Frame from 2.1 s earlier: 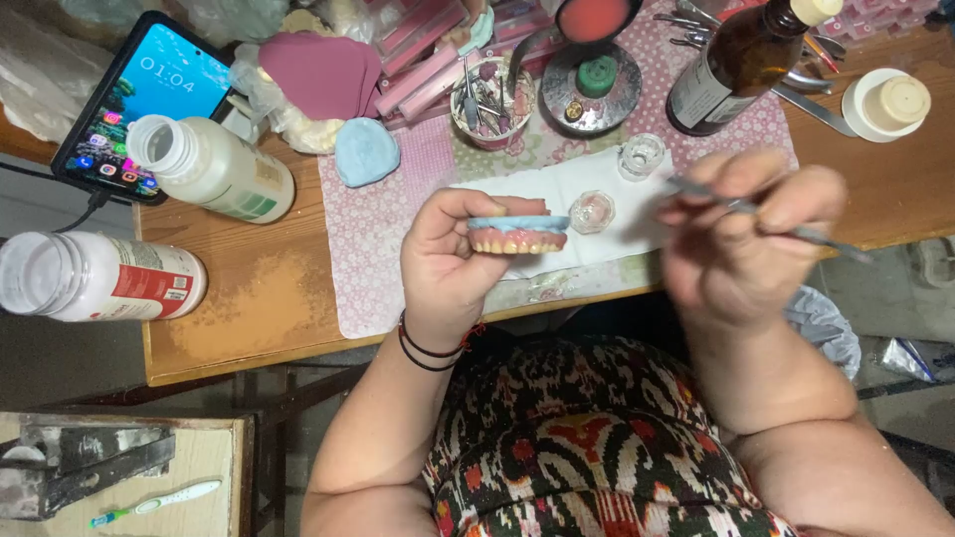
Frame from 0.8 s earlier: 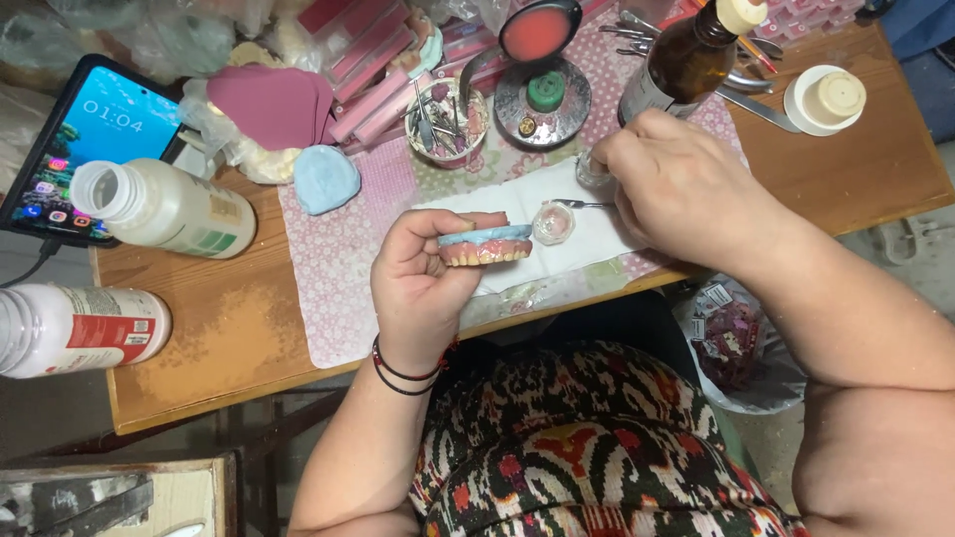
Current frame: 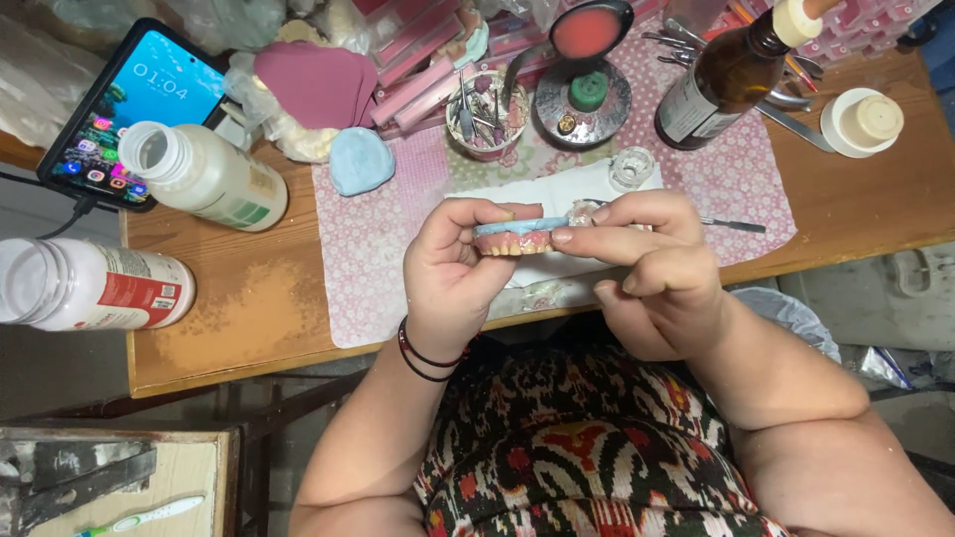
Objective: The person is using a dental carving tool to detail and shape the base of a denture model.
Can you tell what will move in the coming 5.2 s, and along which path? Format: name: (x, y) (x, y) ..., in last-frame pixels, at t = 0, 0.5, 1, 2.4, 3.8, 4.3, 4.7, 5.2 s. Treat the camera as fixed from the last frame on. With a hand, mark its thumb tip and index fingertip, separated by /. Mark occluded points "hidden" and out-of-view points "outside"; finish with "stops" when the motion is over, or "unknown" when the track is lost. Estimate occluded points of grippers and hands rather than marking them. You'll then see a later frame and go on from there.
denture model on blue base: (519, 237) (518, 238) (516, 237) (533, 249) (527, 246) (526, 238) (529, 226) (529, 214)
metal dental carving tool: (689, 219) (689, 219) (689, 219) (689, 219) (689, 219) (703, 203) (752, 204) (761, 209)
left hand: (514, 253)/(505, 221) (510, 254)/(506, 221) (515, 245)/(509, 222) (536, 253)/(522, 234) (533, 252)/(511, 235) (543, 244)/(512, 223) (519, 238)/(525, 208) (532, 227)/(524, 206)
right hand: (601, 281)/(637, 295) (598, 271)/(614, 291) (593, 275)/(611, 294) (629, 274)/(669, 245) (694, 177)/(702, 170) (711, 206)/(699, 219) (738, 236)/(704, 213) (739, 239)/(715, 209)

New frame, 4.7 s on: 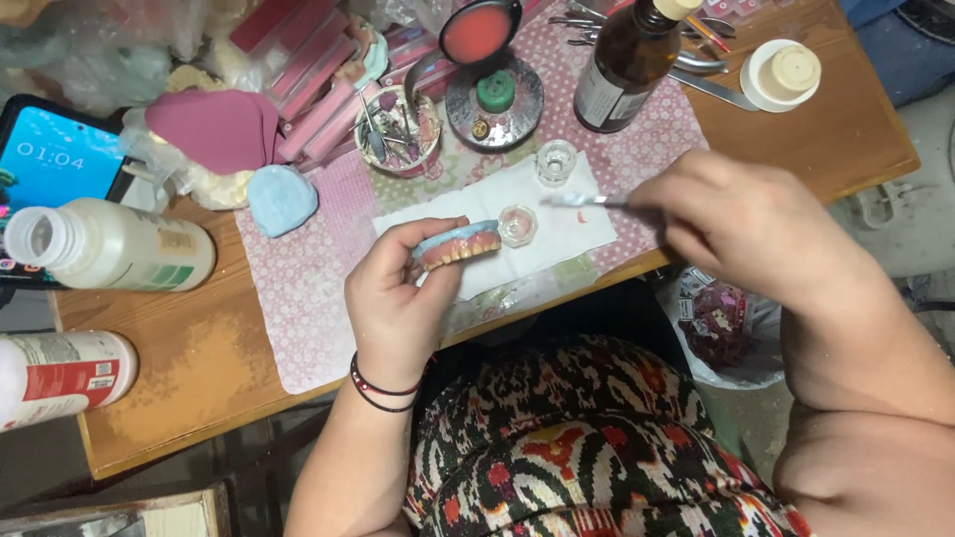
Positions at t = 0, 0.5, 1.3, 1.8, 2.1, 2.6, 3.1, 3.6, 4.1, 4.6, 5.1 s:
denture model on blue base: (457, 243) (454, 230) (455, 243) (449, 226) (449, 233) (445, 264) (447, 268) stops
metal dental carving tool: (642, 204) (663, 201) (618, 150) (744, 127) (698, 187) (592, 241) (566, 245) (568, 249) stops
left hand: (450, 257)/(448, 226) (460, 244)/(447, 224) (441, 262)/(444, 228) (454, 256)/(436, 208) (453, 257)/(436, 224) (435, 273)/(435, 246) (459, 270)/(437, 245) (449, 266)/(434, 249) stops
right hand: (670, 216)/(633, 198) (675, 217)/(646, 191) (661, 113)/(667, 160) (764, 162)/(737, 134) (726, 202)/(701, 141) (577, 251)/(578, 223) (546, 267)/(560, 242) (545, 265)/(566, 247) stops

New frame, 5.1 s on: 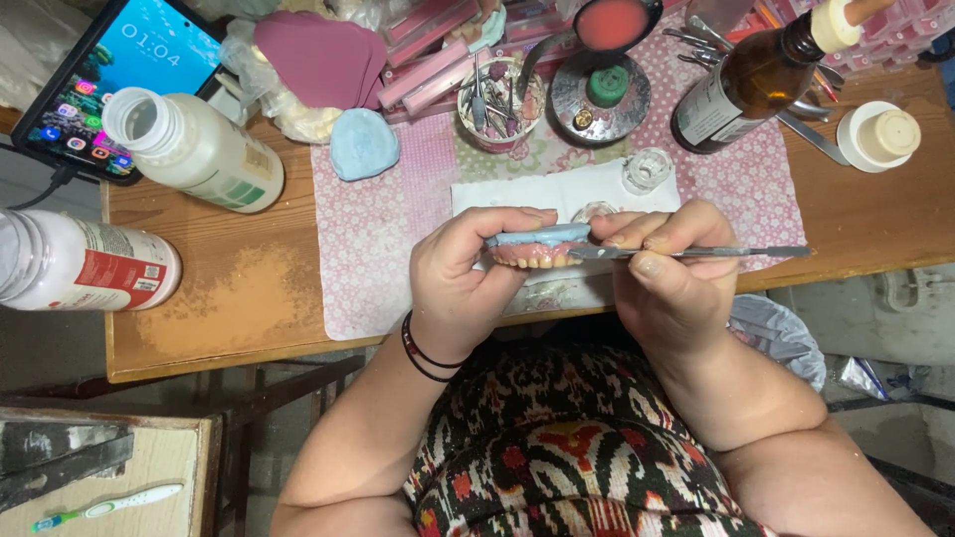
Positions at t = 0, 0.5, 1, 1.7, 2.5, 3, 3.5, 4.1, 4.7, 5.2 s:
metal dental carving tool: (688, 252) (693, 253) (801, 224) (767, 217) (700, 272) (673, 283) (731, 256) (762, 193) (746, 177) (710, 197)
left hand: (541, 239)/(535, 224) (540, 240)/(535, 225) (502, 245)/(524, 230) (523, 229)/(531, 220) (530, 233)/(534, 219) (518, 243)/(534, 220) (508, 246)/(529, 217) (528, 249)/(536, 219) (536, 251)/(542, 226) (547, 260)/(540, 229)
right hand: (630, 264)/(655, 254) (629, 264)/(655, 253) (753, 209)/(760, 187) (716, 172)/(689, 165) (685, 314)/(669, 285) (651, 324)/(643, 299) (701, 266)/(668, 242) (672, 235)/(698, 208) (669, 220)/(687, 195) (647, 234)/(666, 208)

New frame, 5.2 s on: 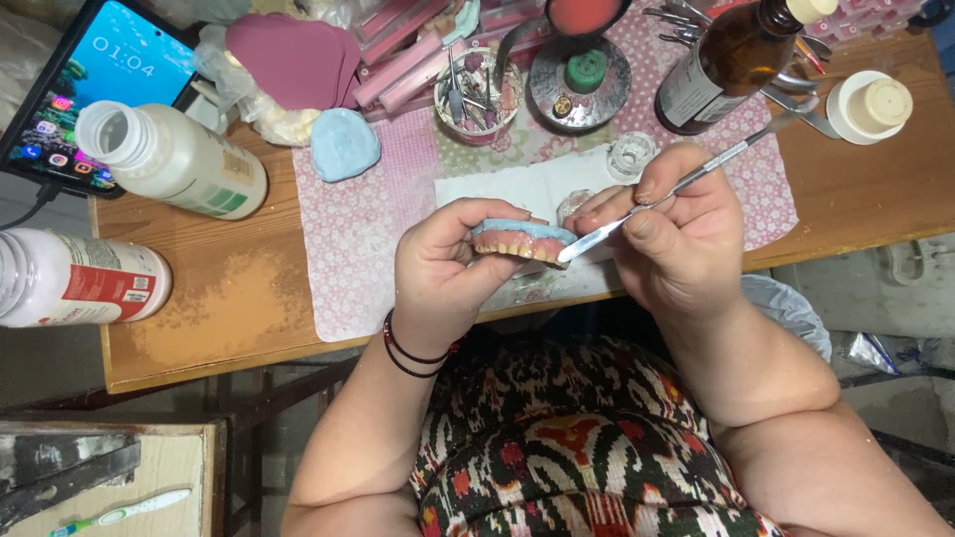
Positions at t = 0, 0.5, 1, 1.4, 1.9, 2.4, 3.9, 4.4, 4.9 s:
denture model on blue base: (524, 240) (522, 238) (520, 237) (522, 238) (518, 239) (503, 225) (517, 230) (520, 229) (525, 226)
metal dental carving tool: (689, 179) (701, 179) (723, 182) (688, 179) (662, 171) (692, 208) (656, 281) (650, 281) (728, 190)
left hand: (531, 251)/(522, 220) (522, 248)/(514, 214) (525, 248)/(520, 215) (525, 248)/(519, 215) (528, 251)/(518, 220) (502, 237)/(496, 206) (499, 234)/(512, 209) (491, 241)/(519, 211) (498, 229)/(516, 209)
right hand: (627, 220)/(646, 193) (637, 216)/(656, 193) (636, 223)/(661, 199) (627, 211)/(647, 189) (621, 209)/(629, 191) (654, 149)/(656, 155) (625, 300)/(624, 276) (616, 300)/(621, 278) (694, 175)/(707, 170)

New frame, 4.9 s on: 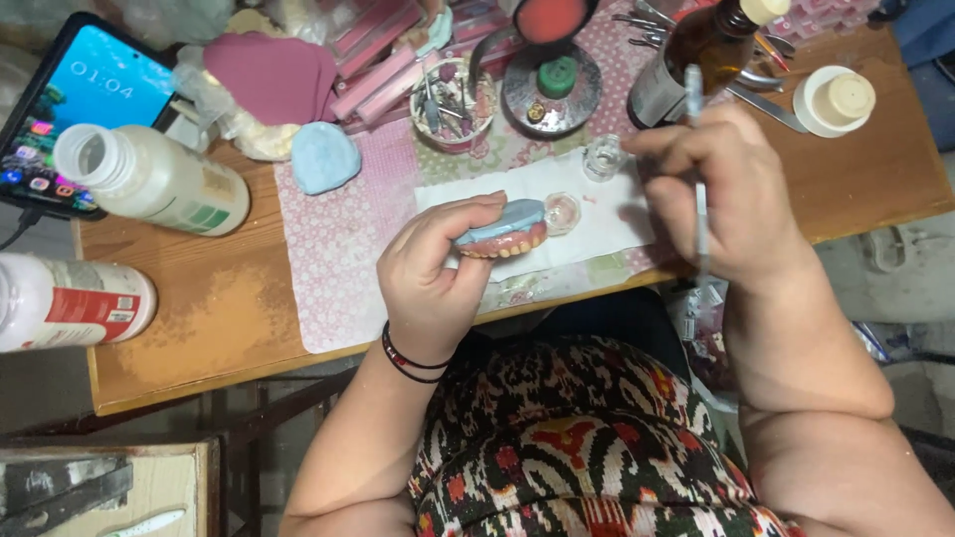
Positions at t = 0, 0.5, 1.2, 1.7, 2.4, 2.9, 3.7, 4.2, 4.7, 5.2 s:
denture model on blue base: (503, 230) (509, 235) (501, 231) (566, 308) (565, 299) stops
metal dental carving tool: (698, 186) (666, 204) (721, 262) (705, 198) (676, 205) (680, 199) (676, 179) (675, 163) (674, 145) (681, 140)
left hand: (478, 234)/(493, 214) (469, 240)/(494, 226) (474, 234)/(487, 218) (529, 295)/(567, 303) (531, 284)/(573, 281) stops
right hand: (666, 173)/(677, 168) (624, 217)/(613, 157) (700, 265)/(671, 253) (622, 202)/(608, 203) (610, 195)/(590, 204) (616, 192)/(593, 199) (603, 183)/(584, 195) (602, 173)/(585, 187) (612, 158)/(607, 167) (626, 153)/(617, 160)

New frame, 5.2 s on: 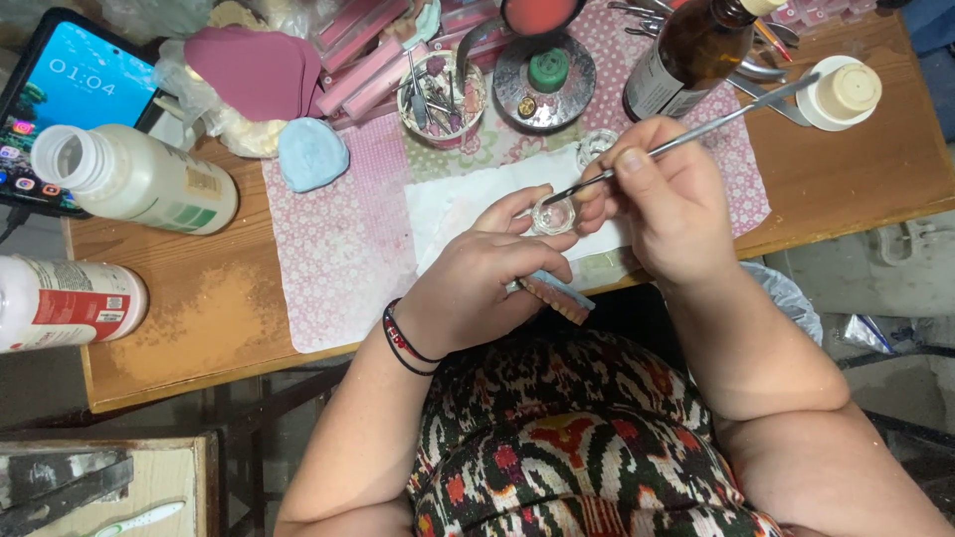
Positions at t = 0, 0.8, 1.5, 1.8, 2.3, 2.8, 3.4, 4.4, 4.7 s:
denture model on blue base: (557, 295) (554, 294) (552, 295) (552, 302) (529, 314) (571, 322) (586, 306) stops
metal dental carving tool: (679, 140) (742, 198) (666, 217) (681, 214) (639, 219) (690, 243) (733, 207) (650, 201) (715, 211)
left hand: (524, 287)/(567, 278) (520, 282)/(556, 278) (516, 284)/(553, 279) (526, 284)/(553, 287) (494, 293)/(530, 296) (528, 300)/(569, 308) (542, 295)/(587, 290) (560, 290)/(582, 286) (567, 289)/(584, 288)
right hand: (622, 154)/(612, 160) (696, 178)/(673, 169) (632, 210)/(650, 202) (647, 201)/(678, 184) (604, 207)/(634, 207) (656, 212)/(656, 195) (743, 208)/(711, 195) (657, 198)/(647, 205) (660, 207)/(652, 213)

